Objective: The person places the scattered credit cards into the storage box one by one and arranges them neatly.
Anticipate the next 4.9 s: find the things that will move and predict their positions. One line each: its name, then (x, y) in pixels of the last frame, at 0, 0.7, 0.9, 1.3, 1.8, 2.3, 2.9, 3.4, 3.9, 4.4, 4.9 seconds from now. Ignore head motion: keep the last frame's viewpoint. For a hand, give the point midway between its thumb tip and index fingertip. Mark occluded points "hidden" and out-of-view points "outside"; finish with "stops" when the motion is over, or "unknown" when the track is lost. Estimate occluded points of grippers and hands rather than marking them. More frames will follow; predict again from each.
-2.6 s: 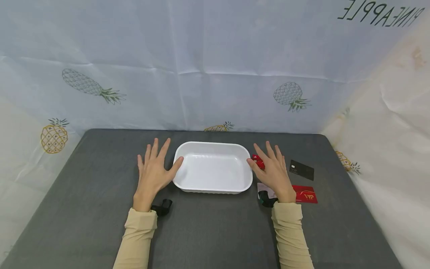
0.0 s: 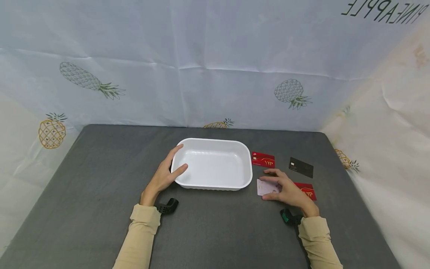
pink credit card: (269, 188) (270, 188) (270, 189) (270, 189) (271, 185) (275, 168) (244, 153) (218, 154) (202, 158) (200, 158) (196, 158)
right hand: (263, 190) (263, 191) (264, 192) (266, 191) (268, 187) (274, 169) (240, 155) (213, 156) (196, 161) (195, 161) (191, 161)

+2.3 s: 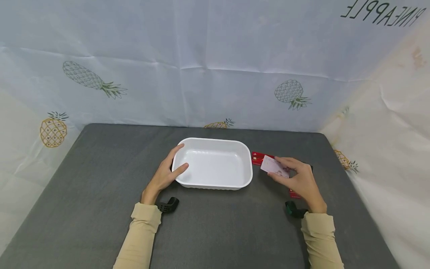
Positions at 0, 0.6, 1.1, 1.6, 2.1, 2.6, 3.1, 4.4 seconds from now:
pink credit card: (275, 167) (244, 152) (219, 153) (203, 157) (201, 157) (197, 157) stops
right hand: (274, 169) (241, 154) (214, 155) (197, 160) (196, 160) (192, 160) stops

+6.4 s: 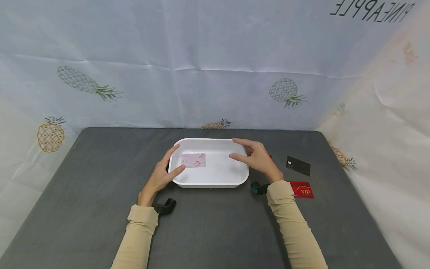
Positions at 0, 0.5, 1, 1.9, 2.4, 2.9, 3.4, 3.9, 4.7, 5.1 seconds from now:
red VIP card: (259, 159) (259, 159) (259, 159) (261, 158) (261, 159) (260, 158) (260, 156) (259, 152) (260, 150) (260, 148)
right hand: (232, 149) (248, 149) (258, 154) (259, 159) (259, 159) (259, 159) (259, 156) (258, 152) (259, 150) (259, 148)

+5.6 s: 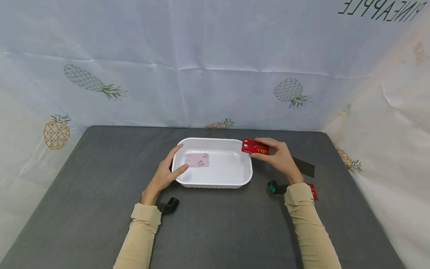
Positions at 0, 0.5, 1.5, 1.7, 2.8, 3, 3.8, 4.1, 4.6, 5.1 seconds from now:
red VIP card: (255, 147) (246, 146) (224, 152) (220, 153) (223, 158) stops
right hand: (255, 148) (246, 147) (223, 150) (219, 152) (218, 158) stops

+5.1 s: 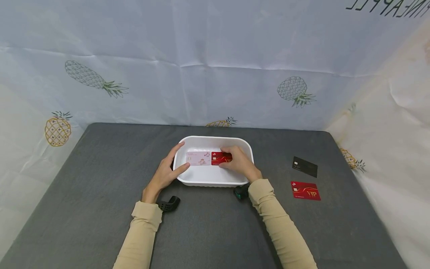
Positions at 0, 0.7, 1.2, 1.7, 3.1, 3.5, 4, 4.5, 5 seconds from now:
right hand: (219, 158) (225, 153) (245, 148) (264, 147) (304, 159) (309, 167) (311, 169) stops

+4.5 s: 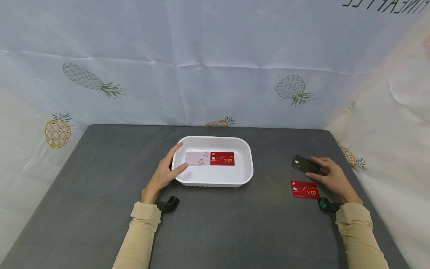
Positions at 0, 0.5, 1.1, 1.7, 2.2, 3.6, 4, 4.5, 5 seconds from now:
black credit card: (306, 165) (305, 166) (304, 163) (296, 155) (286, 151) (243, 157) (228, 161) (211, 165) (201, 168)
right hand: (311, 168) (311, 169) (310, 164) (303, 157) (292, 153) (249, 158) (233, 163) (214, 167) (203, 168)

